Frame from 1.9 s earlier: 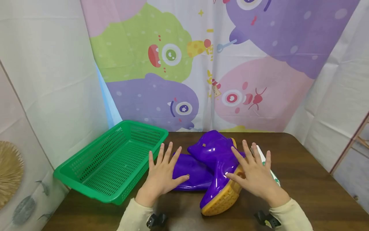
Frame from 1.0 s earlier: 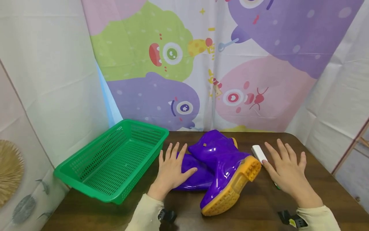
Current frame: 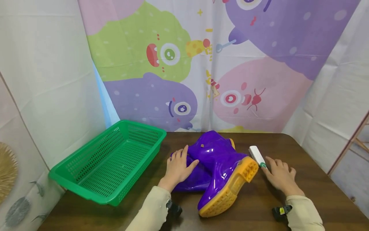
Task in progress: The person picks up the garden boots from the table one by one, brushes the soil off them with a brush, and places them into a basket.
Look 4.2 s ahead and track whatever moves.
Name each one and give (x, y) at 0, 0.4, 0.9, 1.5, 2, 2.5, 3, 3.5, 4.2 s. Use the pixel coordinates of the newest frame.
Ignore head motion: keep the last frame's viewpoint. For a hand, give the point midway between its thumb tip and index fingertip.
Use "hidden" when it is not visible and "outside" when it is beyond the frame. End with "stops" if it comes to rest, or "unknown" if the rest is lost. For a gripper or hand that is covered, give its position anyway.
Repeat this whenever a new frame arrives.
white and green scrub brush: (262, 164) (262, 164) (262, 165) (262, 163) (266, 161) (268, 152) (268, 145) (262, 145) (258, 146)
left hand: (191, 151) (189, 146) (191, 145) (189, 140) (182, 134) (182, 133) (186, 131) (186, 134) (180, 139)
right hand: (258, 159) (257, 162) (260, 167) (262, 165) (266, 164) (267, 156) (268, 149) (263, 149) (259, 149)

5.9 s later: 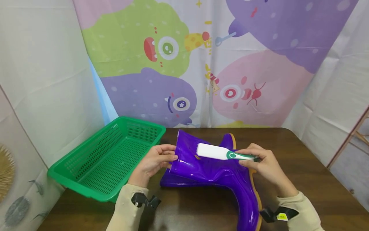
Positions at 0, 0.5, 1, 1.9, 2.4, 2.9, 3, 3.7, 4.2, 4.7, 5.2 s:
white and green scrub brush: (229, 155) (214, 159) (211, 161) (228, 151) (226, 156) (228, 157) (229, 156) (234, 155) (240, 155) (243, 156) (244, 156)
right hand: (233, 155) (219, 158) (219, 160) (234, 151) (233, 155) (235, 155) (236, 155) (241, 154) (246, 155) (250, 155) (252, 155)

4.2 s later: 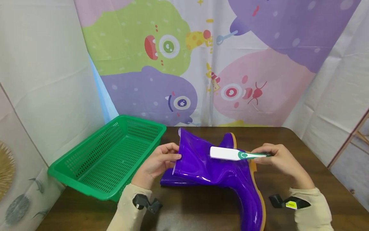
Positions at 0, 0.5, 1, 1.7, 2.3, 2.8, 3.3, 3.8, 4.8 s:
white and green scrub brush: (240, 155) (243, 155) (245, 155) (249, 154) (251, 155) (256, 152) (257, 157) (266, 153) (245, 162)
right hand: (247, 154) (250, 154) (252, 154) (256, 154) (258, 154) (263, 152) (263, 155) (273, 153) (252, 164)

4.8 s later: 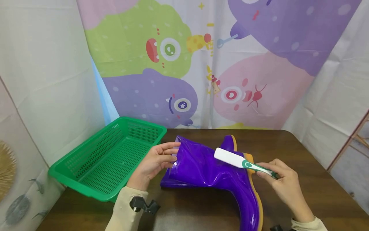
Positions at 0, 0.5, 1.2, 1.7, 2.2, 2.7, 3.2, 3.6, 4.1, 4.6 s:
white and green scrub brush: (245, 164) (257, 162) (263, 162) (258, 163) (266, 163) (259, 165) (265, 158) (249, 161) (251, 160) (259, 158)
right hand: (252, 166) (263, 168) (269, 166) (262, 166) (271, 167) (266, 169) (268, 161) (256, 165) (255, 163) (263, 164)

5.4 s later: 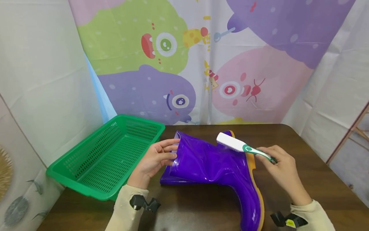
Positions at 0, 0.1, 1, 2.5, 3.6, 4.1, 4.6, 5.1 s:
white and green scrub brush: (246, 148) (241, 147) (249, 145) (248, 150) (274, 150) (270, 144) (256, 151) (260, 151)
right hand: (252, 151) (248, 150) (255, 144) (254, 149) (278, 149) (276, 144) (263, 148) (267, 149)

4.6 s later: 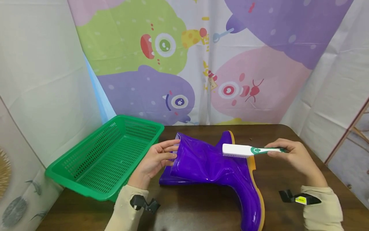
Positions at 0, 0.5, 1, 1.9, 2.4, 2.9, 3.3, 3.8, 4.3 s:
purple rubber boot with yellow sole: (225, 167) (225, 168) (223, 169) (221, 170) (226, 169) (225, 169) (230, 168) (238, 163) (239, 158)
white and green scrub brush: (254, 151) (259, 151) (261, 151) (268, 149) (269, 149) (271, 148) (275, 146) (279, 142) (284, 140)
left hand: (178, 146) (176, 144) (175, 146) (171, 141) (175, 141) (180, 142) (188, 136) (212, 126) (230, 109)
right hand: (261, 148) (266, 149) (268, 149) (274, 148) (275, 148) (277, 148) (282, 146) (283, 144) (289, 142)

